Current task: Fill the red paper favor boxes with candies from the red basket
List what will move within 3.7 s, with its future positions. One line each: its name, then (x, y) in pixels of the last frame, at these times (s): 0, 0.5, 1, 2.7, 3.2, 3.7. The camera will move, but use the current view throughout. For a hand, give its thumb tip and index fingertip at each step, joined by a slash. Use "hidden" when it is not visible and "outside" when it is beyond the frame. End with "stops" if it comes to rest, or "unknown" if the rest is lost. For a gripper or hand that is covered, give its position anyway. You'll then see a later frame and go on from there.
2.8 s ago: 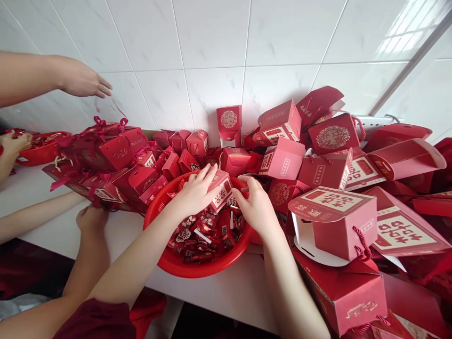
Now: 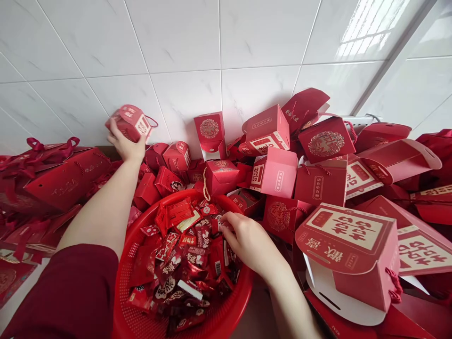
red favor box with cream double-happiness label: (131, 124) (131, 140) (133, 137) (131, 143) stops
left hand: (145, 139)/(114, 122) (142, 153)/(115, 134) (152, 147)/(121, 124) unknown
right hand: (224, 226)/(222, 227) (225, 223)/(223, 225) (224, 226)/(224, 229) (217, 241)/(218, 243) stops

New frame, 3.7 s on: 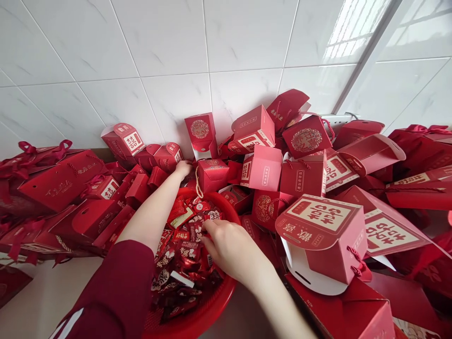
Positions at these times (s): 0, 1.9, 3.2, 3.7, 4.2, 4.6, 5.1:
red favor box with round gold emblem: (201, 133) (190, 133) (206, 217) (201, 219) (196, 240) (180, 235) (175, 233)
left hand: (196, 162)/(193, 162) (157, 124)/(177, 133) unknown
right hand: (207, 236)/(208, 239) (208, 228)/(209, 206) (199, 246)/(220, 192) (196, 248)/(215, 194) (193, 249)/(208, 205) (192, 245)/(194, 206) (192, 236)/(201, 250)

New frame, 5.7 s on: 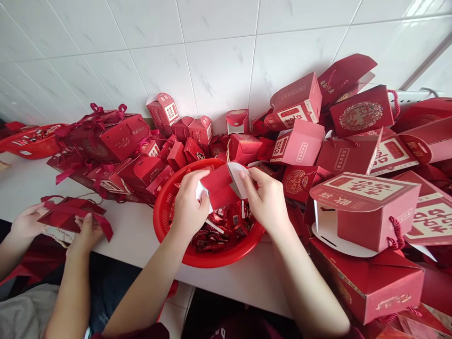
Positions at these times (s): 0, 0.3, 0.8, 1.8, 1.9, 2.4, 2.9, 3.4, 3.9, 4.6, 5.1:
red favor box with round gold emblem: (221, 186) (225, 189) (229, 193) (217, 184) (212, 180) (205, 175) (227, 198) (232, 189) (214, 189) (206, 174) (209, 175)
left hand: (204, 193)/(209, 172) (209, 191)/(214, 180) (207, 186)/(205, 191) (202, 186)/(198, 199) (196, 183)/(195, 195) (194, 179)/(197, 172) (215, 200)/(215, 183) (216, 201)/(217, 175) (196, 183)/(195, 184) (186, 165)/(173, 187) (193, 168)/(180, 187)
right hand: (242, 173)/(247, 190) (245, 171)/(248, 188) (260, 163)/(253, 178) (229, 187)/(242, 168) (235, 184)/(233, 176) (243, 170)/(236, 176) (244, 170)/(245, 186) (256, 163)/(251, 179) (242, 171)/(240, 178) (212, 231)/(215, 224) (244, 189)/(239, 188)

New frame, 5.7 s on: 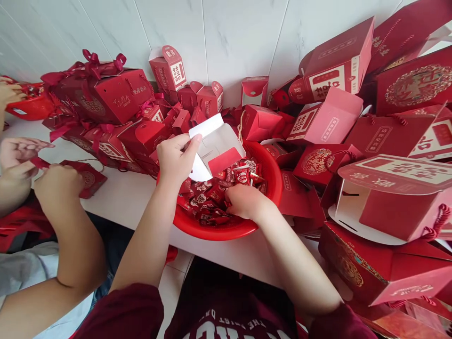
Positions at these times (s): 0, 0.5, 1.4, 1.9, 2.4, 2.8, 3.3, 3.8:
red favor box with round gold emblem: (218, 150) (223, 159) (213, 154) (207, 151) (209, 151) (209, 151) (209, 150) (211, 155)
shiny red wrapped candy: hidden hidden hidden (221, 205) (236, 193) (245, 183) hidden hidden
left hand: (199, 138)/(185, 156) (208, 141)/(198, 162) unknown
right hand: (231, 208)/(231, 205) (260, 160)/(255, 139) (254, 158)/(240, 157) (226, 207)/(218, 207) (245, 180)/(240, 184) (255, 170)/(248, 173) (240, 176)/(235, 180) (221, 216)/(223, 222)

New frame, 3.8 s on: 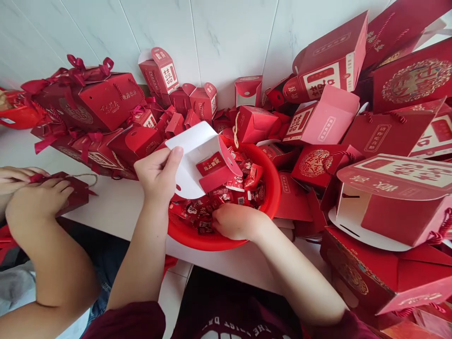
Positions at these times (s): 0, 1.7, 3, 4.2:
red favor box with round gold emblem: (205, 162) (196, 139) (193, 143) (221, 208)
left hand: (182, 149)/(170, 175) (174, 141)/(168, 155) (162, 139)/(165, 143) (213, 180)/(211, 184)
right hand: (219, 224)/(221, 229) (265, 156)/(255, 160) (239, 219)/(236, 217) (243, 173)/(239, 170)

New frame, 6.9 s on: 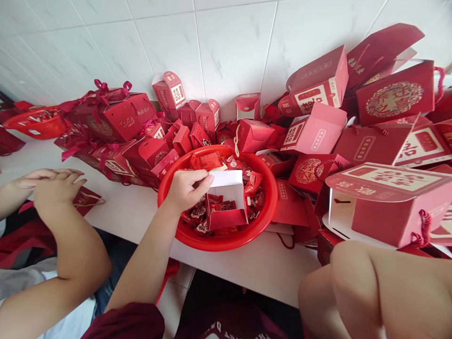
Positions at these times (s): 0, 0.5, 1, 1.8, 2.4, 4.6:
red favor box with round gold emblem: (226, 201) (227, 202) (224, 187) (231, 206) (234, 206) (232, 197)
left hand: (211, 179)/(196, 191) (211, 180)/(198, 193) (200, 172)/(187, 189) (196, 174)/(200, 175) (218, 235)/(196, 181) (237, 211)/(218, 174)

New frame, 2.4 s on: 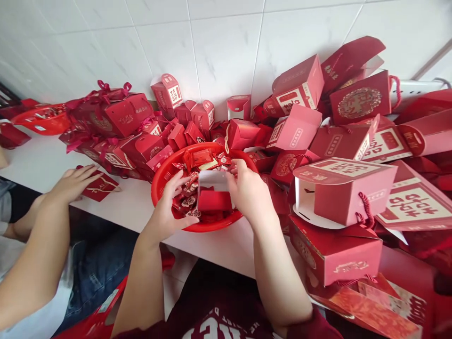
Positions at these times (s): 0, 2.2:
left hand: (198, 217)/(181, 171) (218, 199)/(204, 167)

